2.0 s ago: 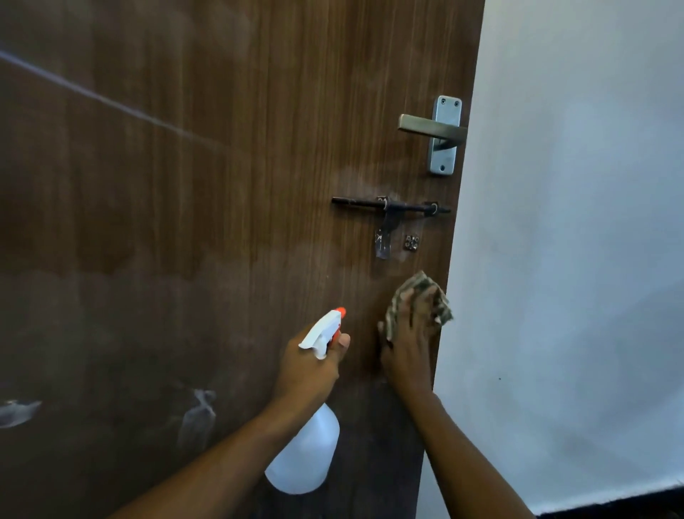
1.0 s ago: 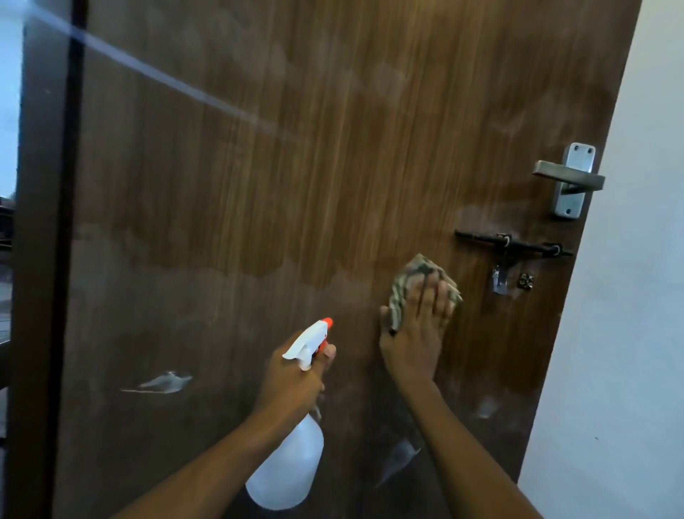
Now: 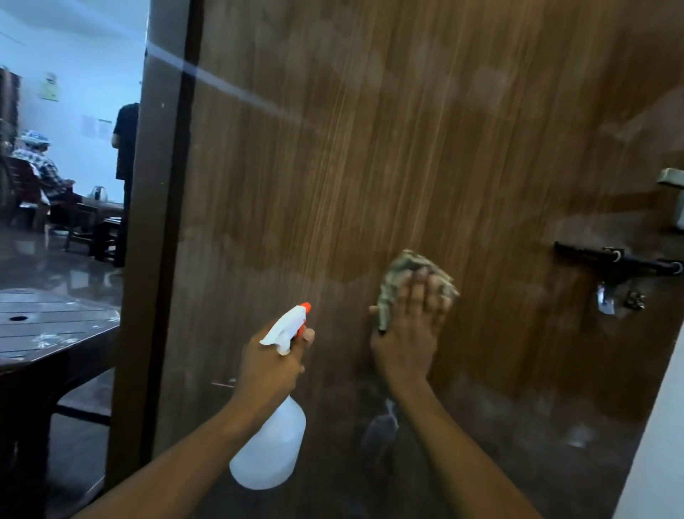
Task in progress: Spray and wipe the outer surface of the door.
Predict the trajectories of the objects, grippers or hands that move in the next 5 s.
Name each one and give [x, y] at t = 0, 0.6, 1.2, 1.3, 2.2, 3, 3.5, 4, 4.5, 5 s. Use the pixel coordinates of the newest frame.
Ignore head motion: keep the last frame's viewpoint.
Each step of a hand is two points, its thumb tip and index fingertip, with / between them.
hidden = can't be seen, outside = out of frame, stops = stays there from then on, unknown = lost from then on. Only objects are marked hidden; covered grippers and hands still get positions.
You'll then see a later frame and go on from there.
white spray bottle with orange nozzle: [275, 426] [197, 407] [128, 410] [117, 417] [85, 496] [152, 518] [189, 516] outside outside outside
green and beige patterned cloth: [414, 281] [298, 298] [228, 299] [259, 315] [177, 323] [313, 354] [345, 370] [390, 381] [436, 365] [474, 380]
left hand: [309, 325]/[304, 325] [229, 314]/[229, 311] [169, 310]/[170, 298] [162, 315]/[166, 303] [132, 381]/[127, 364] [189, 410]/[187, 392] [225, 416]/[218, 402] [277, 426]/[270, 399] [343, 431]/[332, 410] [389, 441]/[375, 413]
right hand: [378, 306]/[411, 271] [288, 327]/[293, 286] [226, 336]/[223, 289] [255, 351]/[255, 305] [180, 355]/[162, 318] [288, 378]/[301, 344] [320, 396]/[336, 360] [362, 405]/[384, 371] [402, 389]/[429, 355] [442, 409]/[461, 372]

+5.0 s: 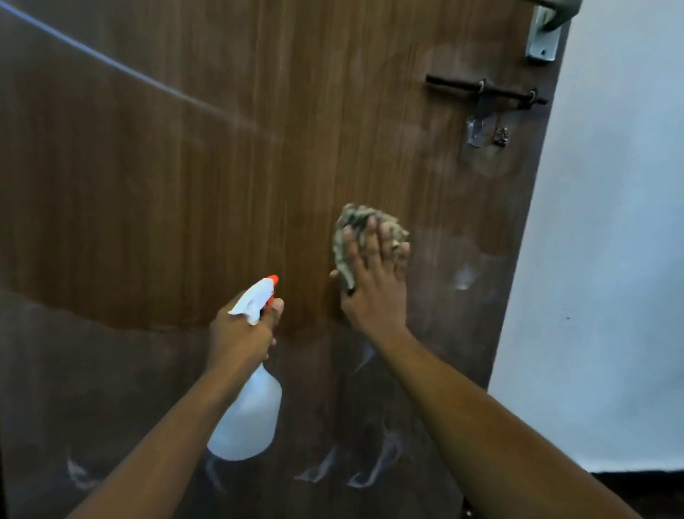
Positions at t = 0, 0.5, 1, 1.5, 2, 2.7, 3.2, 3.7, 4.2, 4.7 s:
white spray bottle with orange nozzle: [251, 397] [297, 397] [320, 421] [330, 453] [330, 502] [278, 508] [227, 508] outside [48, 484] outside
green and beige patterned cloth: [368, 237] [416, 249] [472, 268] [450, 337] [455, 363] [380, 319] [333, 341] [254, 365] [224, 360] [169, 365]
left hand: [278, 297]/[266, 280] [319, 302]/[307, 300] [343, 330]/[335, 332] [352, 357]/[352, 342] [349, 391]/[342, 392] [305, 389]/[299, 389] [256, 389]/[250, 388] [173, 396]/[171, 378] [95, 359]/[100, 353] [12, 379]/[10, 369]
right hand: [340, 273]/[355, 230] [391, 283]/[404, 241] [446, 301]/[461, 260] [437, 367]/[443, 323] [438, 396]/[438, 355] [347, 353]/[365, 311] [314, 379]/[317, 336] [249, 401]/[237, 362] [225, 393]/[204, 356] [176, 398]/[147, 363]

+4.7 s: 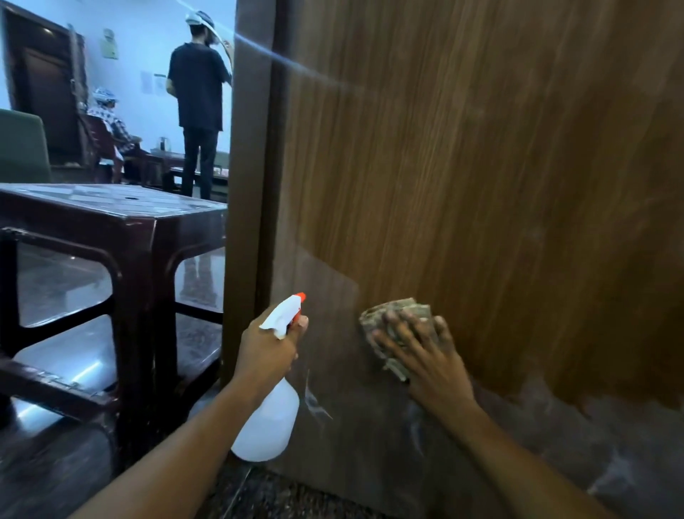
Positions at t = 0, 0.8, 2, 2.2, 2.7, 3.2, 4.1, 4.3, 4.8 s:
white spray bottle with orange nozzle: [271, 406] [233, 410] [265, 453] [256, 448] [330, 472] [372, 490] [455, 514] [487, 516] [565, 516]
green and beige patterned cloth: [394, 329] [268, 281] [354, 401] [400, 345] [456, 362] [484, 359] [609, 375] [547, 380] [599, 415]
left hand: [305, 315]/[296, 306] [258, 326]/[257, 309] [303, 369]/[305, 355] [298, 365]/[297, 349] [365, 390]/[366, 379] [407, 406]/[405, 391] [489, 431]/[474, 409] [513, 431]/[504, 404] [587, 429]/[573, 406]
right hand: [397, 360]/[381, 323] [273, 313]/[253, 282] [371, 429]/[347, 398] [380, 371]/[385, 336] [427, 388]/[439, 350] [448, 379]/[471, 346] [553, 381]/[605, 361] [521, 412]/[534, 373] [566, 449]/[582, 408]

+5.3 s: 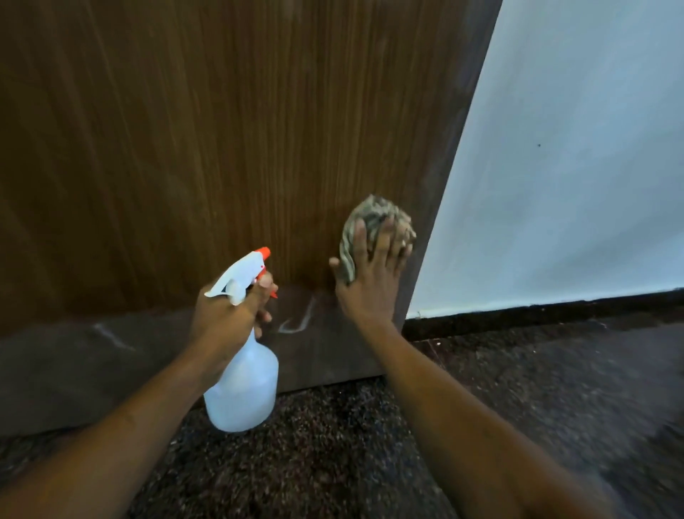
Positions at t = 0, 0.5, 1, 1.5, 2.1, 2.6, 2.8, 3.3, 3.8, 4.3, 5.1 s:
white spray bottle with orange nozzle: [246, 366] [258, 406] [301, 443] [272, 469] [214, 485] [154, 452] [101, 475] [25, 506] outside outside outside
green and beige patterned cloth: [375, 230] [381, 249] [391, 325] [415, 312] [323, 290] [296, 270] [255, 338] [209, 338] [142, 353] [76, 374] outside
left hand: [271, 273]/[266, 258] [295, 317]/[292, 302] [319, 355]/[319, 345] [289, 367]/[285, 356] [233, 377]/[231, 362] [166, 350]/[160, 326] [113, 359]/[111, 346] [37, 382]/[35, 362] outside outside outside
right hand: [336, 256]/[365, 220] [384, 283]/[363, 256] [364, 350]/[379, 316] [390, 333]/[410, 301] [299, 325]/[296, 284] [269, 307]/[270, 262] [276, 369]/[237, 348] [242, 367]/[193, 352] [172, 387]/[126, 374] [119, 400]/[70, 389] outside

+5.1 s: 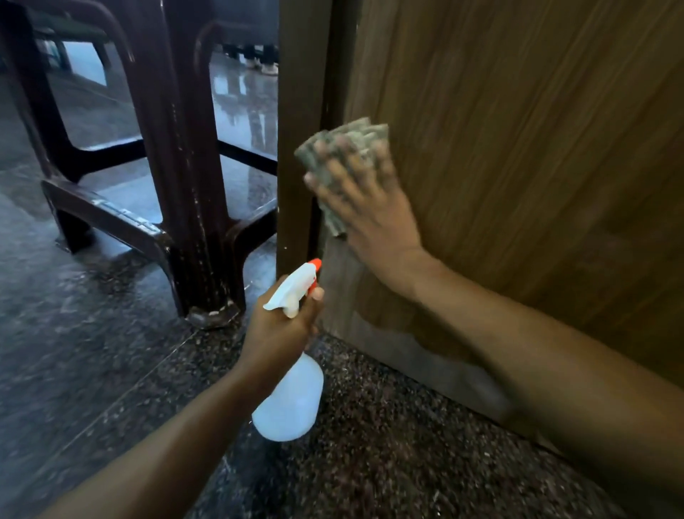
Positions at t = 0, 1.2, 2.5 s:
white spray bottle with orange nozzle: [293, 380] [281, 411] [354, 453]
green and beige patterned cloth: [342, 166] [317, 282] [500, 392]
left hand: [324, 287]/[322, 262] [311, 323]/[307, 305] [390, 366]/[384, 355]
right hand: [338, 217]/[309, 167] [324, 325]/[303, 289] [521, 446]/[494, 400]

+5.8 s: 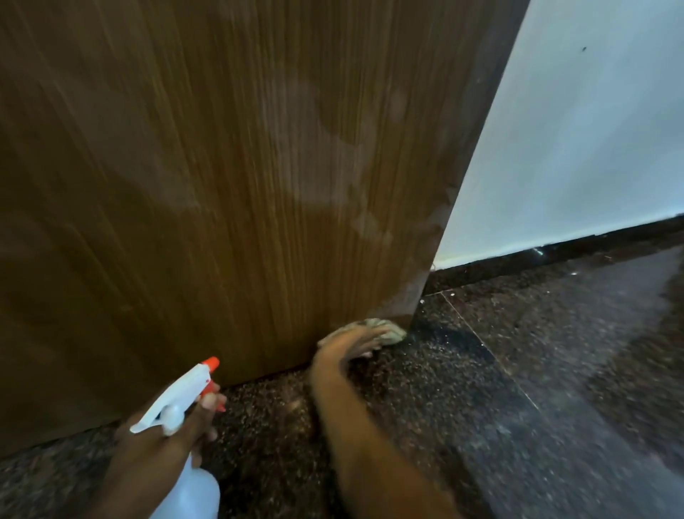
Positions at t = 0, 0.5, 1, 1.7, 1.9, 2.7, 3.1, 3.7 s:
white spray bottle with orange nozzle: hidden [262, 422] [256, 396] [253, 395] [249, 404] hidden hidden hidden
green and beige patterned cloth: hidden hidden [426, 288] [431, 296] [418, 310] outside hidden hidden

